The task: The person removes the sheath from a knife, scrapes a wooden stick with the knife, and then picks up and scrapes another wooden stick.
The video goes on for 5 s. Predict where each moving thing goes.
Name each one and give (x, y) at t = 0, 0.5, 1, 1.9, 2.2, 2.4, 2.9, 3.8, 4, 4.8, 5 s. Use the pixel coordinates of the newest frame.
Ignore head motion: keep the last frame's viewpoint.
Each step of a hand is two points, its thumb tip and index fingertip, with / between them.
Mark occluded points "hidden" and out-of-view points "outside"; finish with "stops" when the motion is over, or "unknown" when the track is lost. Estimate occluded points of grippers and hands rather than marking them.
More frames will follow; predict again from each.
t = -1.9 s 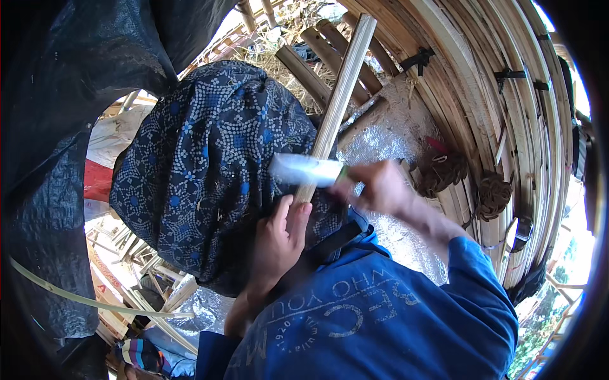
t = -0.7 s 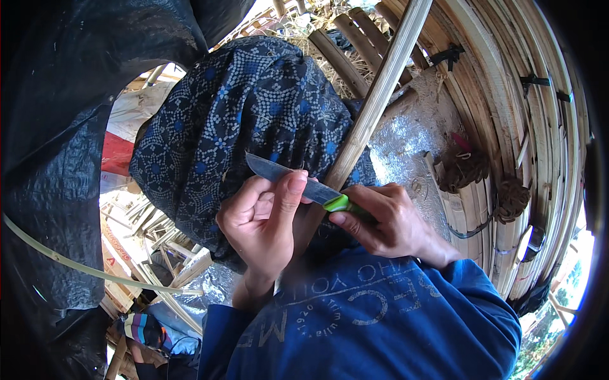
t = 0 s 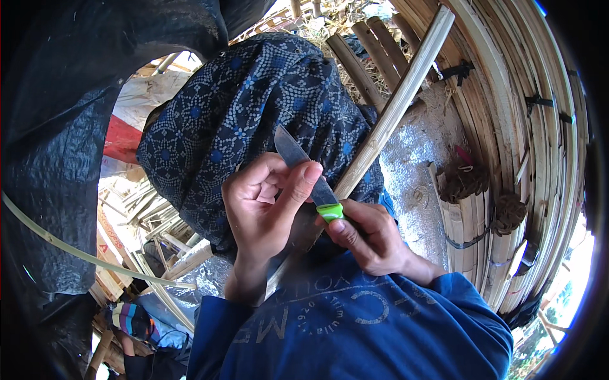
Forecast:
green-handled knife: (322, 193) (302, 207) (385, 183) (348, 233) (347, 217) (340, 190) (293, 195) (284, 188) (278, 184) (289, 188) (296, 185)
pink knife sheath: (463, 155) (463, 155) (463, 155) (472, 137) (475, 130) (456, 123) (379, 101) (363, 97) (354, 97) (350, 113) (325, 138)
left hand: (308, 163)/(302, 173) (283, 181)/(279, 180) (372, 183)/(369, 172) (348, 207)/(355, 209) (337, 231)/(346, 213) (327, 211)/(336, 191) (283, 210)/(284, 200) (271, 201)/(278, 195) (267, 199)/(273, 192) (279, 198)/(283, 193) (288, 194)/(288, 184)
right hand: (331, 224)/(321, 222) (327, 224)/(305, 227) (417, 168)/(388, 154) (454, 145)/(455, 142) (476, 126)/(478, 117) (468, 116)/(465, 98) (409, 88)/(401, 74) (394, 83)/(390, 69) (385, 84)/(384, 51) (384, 84)/(376, 50) (353, 109)/(341, 76)

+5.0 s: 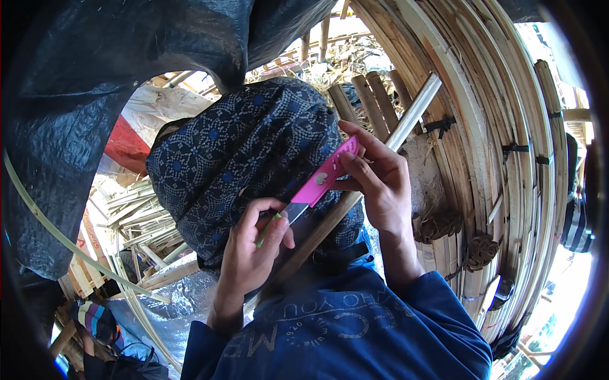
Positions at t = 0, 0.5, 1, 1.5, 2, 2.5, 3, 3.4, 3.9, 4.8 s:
green-handled knife: (291, 212) (296, 204) (300, 205) (286, 197) (310, 210) (309, 214) (316, 204) (319, 201) (322, 217) (317, 215)
pink knife sheath: (325, 174) (327, 177) (327, 179) (312, 154) (329, 169) (326, 171) (342, 152) (357, 137) (396, 147) (389, 146)
left hand: (285, 218)/(284, 211) (280, 220)/(286, 218) (285, 220)/(288, 218) (281, 218)/(279, 185) (307, 225)/(313, 215) (304, 224)/(315, 220) (305, 222)/(322, 219) (301, 215)/(314, 204) (304, 232)/(313, 220) (299, 229)/(306, 220)
right hand: (347, 154)/(341, 126) (354, 150)/(347, 141) (354, 149)/(347, 147) (351, 147)/(326, 135) (333, 154)/(321, 138) (328, 153)/(316, 161) (362, 115)/(336, 116) (387, 101)/(359, 91) (446, 95)/(437, 134) (421, 84)/(421, 125)

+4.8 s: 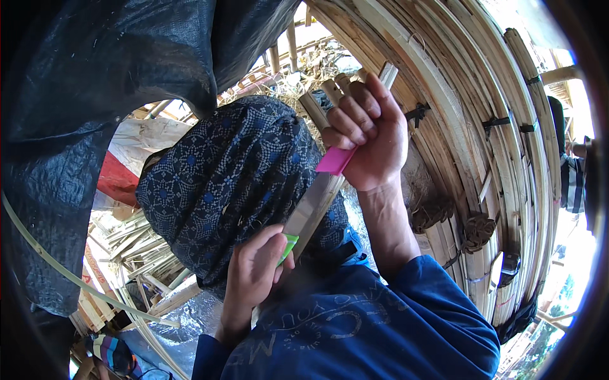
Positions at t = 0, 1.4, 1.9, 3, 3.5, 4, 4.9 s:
green-handled knife: (297, 222) (280, 225) (283, 221) (296, 208) (300, 210) (292, 209) (303, 224)
pink knife sheath: (346, 145) (290, 187) (296, 183) (416, 177) (392, 180) stops
left hand: (281, 238)/(288, 228) (281, 232)/(282, 225) (283, 229)/(286, 232) (291, 231)/(298, 226) (298, 233)/(300, 232) (291, 231)/(299, 233) (286, 251)/(285, 232)
right hand: (374, 78)/(380, 119) (302, 151)/(295, 140) (303, 151)/(294, 156) (423, 161)/(423, 158) (307, 192)/(306, 188) (296, 189)/(301, 195) (347, 162)/(340, 170)

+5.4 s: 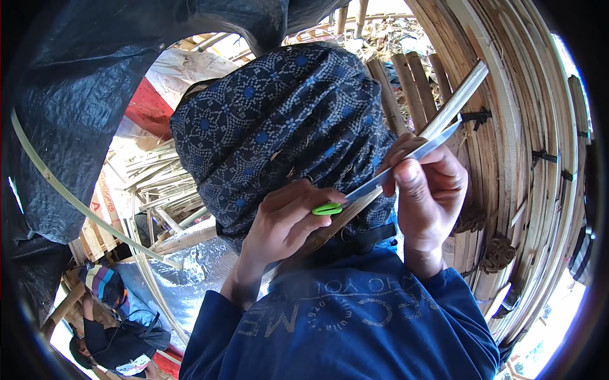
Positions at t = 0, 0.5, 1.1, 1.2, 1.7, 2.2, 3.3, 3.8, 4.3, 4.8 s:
green-handled knife: (360, 192) (348, 183) (347, 175) (351, 171) (398, 137) (451, 109) (440, 67) (432, 79) (395, 147) (417, 90)
flat bamboo stick: (377, 190) (377, 190) (377, 190) (377, 190) (377, 190) (408, 137) (407, 133) (402, 134) (407, 129) (405, 130)
left hand: (331, 214)/(338, 200) (332, 210)/(332, 196) (332, 199)/(339, 190) (326, 188)/(344, 189) (341, 191)/(356, 185) (369, 187)/(360, 170) (369, 182)/(361, 170) stops
right hand: (397, 170)/(399, 163) (366, 163)/(373, 166) (360, 154)/(364, 165) (371, 139)/(369, 152) (401, 150)/(386, 141) (461, 109)/(447, 126) (444, 70)/(437, 87) (436, 77)/(434, 99) (403, 144)/(394, 153) (423, 91)/(423, 112)

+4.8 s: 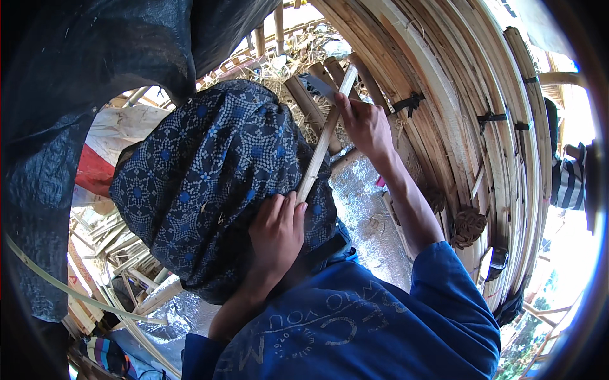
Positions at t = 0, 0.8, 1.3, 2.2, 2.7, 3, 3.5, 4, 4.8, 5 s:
green-handled knife: (335, 98) (350, 109) (322, 212) (325, 200) (325, 180) (314, 196) (329, 168) (330, 170) (342, 132) (350, 118)
flat bamboo stick: (322, 147) (326, 150) (330, 148) (337, 152) (321, 155) (322, 152) (324, 151) (330, 152) (319, 149) (319, 147)
left hand: (304, 204)/(294, 195) (305, 206)/(295, 197) (297, 207)/(294, 199) (304, 228)/(291, 221) (299, 222)/(290, 221) (300, 221)/(292, 220) (299, 223)/(290, 224) (301, 225)/(292, 218) (292, 218)/(292, 225) (291, 214)/(294, 226)
right hand: (340, 97)/(348, 117) (359, 115)/(346, 125) (329, 214)/(330, 203) (323, 210)/(338, 208) (318, 193)/(335, 195) (317, 206)/(331, 202) (329, 177)/(337, 175) (331, 181)/(340, 183) (344, 139)/(344, 143) (357, 120)/(350, 126)

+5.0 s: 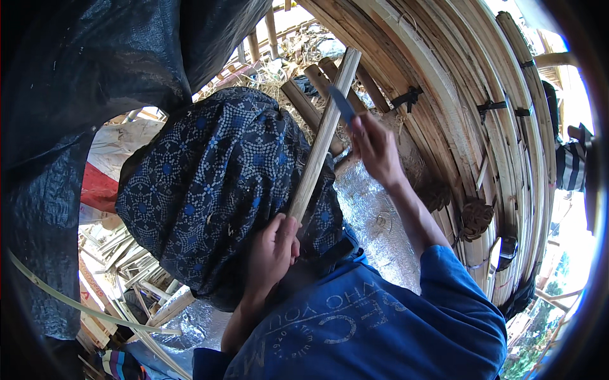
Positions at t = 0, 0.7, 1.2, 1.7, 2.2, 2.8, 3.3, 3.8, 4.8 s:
green-handled knife: (350, 117) (332, 94) (378, 68) (370, 53) (372, 79) (330, 167) (318, 190) (312, 212) (307, 206)
flat bamboo stick: (320, 150) (317, 150) (323, 149) (326, 147) (325, 146) (324, 147) (322, 148) (331, 144) (324, 141)
left hand: (296, 218)/(300, 230) (299, 216)/(294, 226) (299, 218)/(297, 229) (301, 218)/(296, 230) (302, 218)/(298, 229) (299, 218)/(300, 229) (300, 218)/(298, 225) (315, 219)/(305, 207) (295, 215)/(299, 215)
right hand: (357, 119)/(351, 126) (340, 91)/(339, 110) (381, 75)/(376, 73) (369, 58)/(371, 75) (374, 77)/(374, 80) (336, 172)/(340, 169) (316, 196)/(331, 199) (316, 221)/(324, 215) (304, 214)/(319, 213)

